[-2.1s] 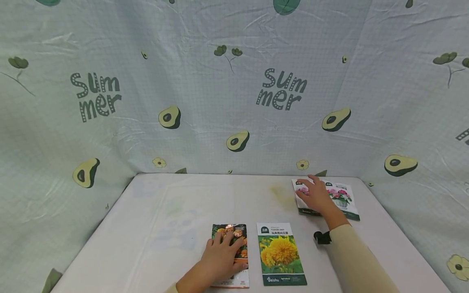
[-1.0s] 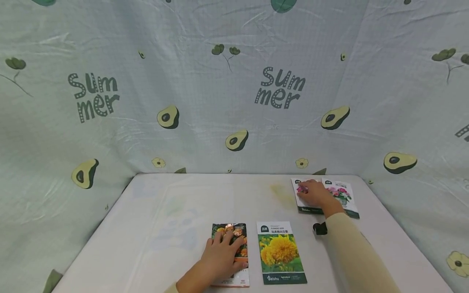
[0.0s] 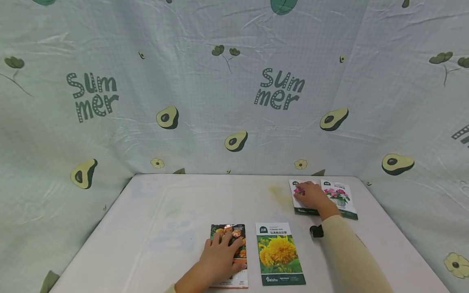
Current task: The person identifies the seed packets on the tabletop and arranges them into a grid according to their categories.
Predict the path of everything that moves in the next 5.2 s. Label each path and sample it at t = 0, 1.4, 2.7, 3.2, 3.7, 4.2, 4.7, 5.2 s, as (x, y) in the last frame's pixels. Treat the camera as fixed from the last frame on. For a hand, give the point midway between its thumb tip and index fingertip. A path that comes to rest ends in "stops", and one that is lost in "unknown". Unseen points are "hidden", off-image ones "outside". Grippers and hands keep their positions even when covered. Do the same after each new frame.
white seed packet with pink flowers: (306, 198) (299, 198) (285, 197) (279, 197) (276, 198) (270, 198) (266, 199) (262, 199)
right hand: (292, 191) (284, 193) (272, 191) (266, 191) (262, 192) (258, 193) (253, 193) (249, 193)

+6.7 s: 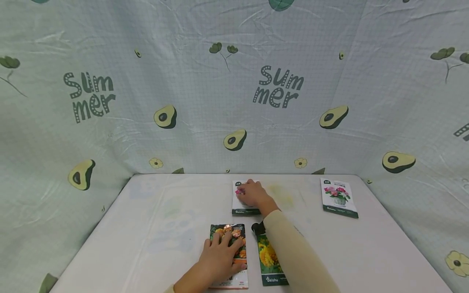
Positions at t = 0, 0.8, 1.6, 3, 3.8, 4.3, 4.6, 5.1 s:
white seed packet with pink flowers: (246, 198) (239, 197) (232, 199) stops
right hand: (235, 193) (227, 192) (221, 193) (217, 192) (217, 191) (226, 189) (235, 189) (255, 194)

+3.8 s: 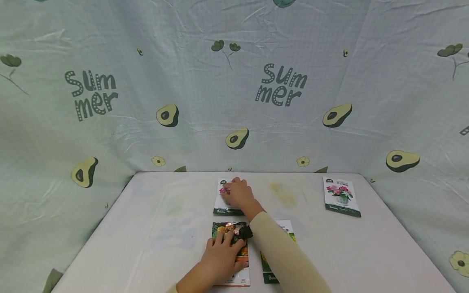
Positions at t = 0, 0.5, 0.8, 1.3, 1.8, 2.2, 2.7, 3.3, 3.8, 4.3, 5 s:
right hand: (219, 190) (228, 187) (237, 188) (258, 192) (279, 199) (296, 200) (313, 196) (323, 189) (329, 186) (329, 190) (329, 191)

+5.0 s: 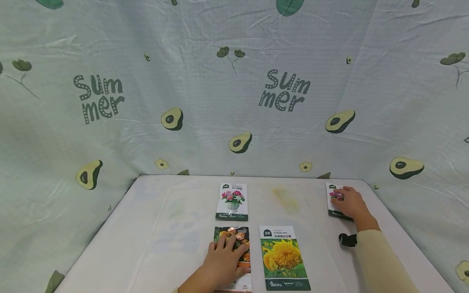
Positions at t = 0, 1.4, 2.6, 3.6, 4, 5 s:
white seed packet with pink flowers: (344, 202) (343, 202) (341, 203) (337, 204) (333, 205) (326, 205)
right hand: (331, 196) (330, 197) (329, 197) (324, 199) (319, 200) (313, 201)

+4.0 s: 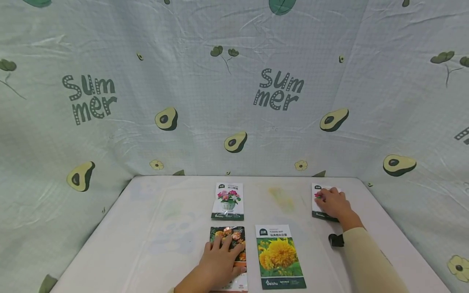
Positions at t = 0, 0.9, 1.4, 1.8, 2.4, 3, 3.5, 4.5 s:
white seed packet with pink flowers: (328, 203) (321, 203) (317, 204) (313, 203) (307, 202) (300, 201) (295, 201) (286, 200)
right hand: (315, 198) (308, 200) (302, 200) (299, 199) (293, 199) (286, 198) (282, 197) (273, 197)

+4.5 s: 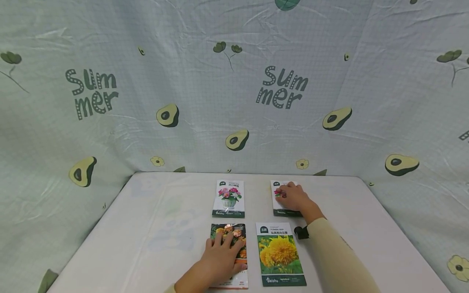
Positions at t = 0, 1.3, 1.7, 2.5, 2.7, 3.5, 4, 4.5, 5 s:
white seed packet with pink flowers: (287, 199) (277, 198) (275, 198) (271, 198) stops
right hand: (274, 195) (265, 195) (262, 194) (258, 195) stops

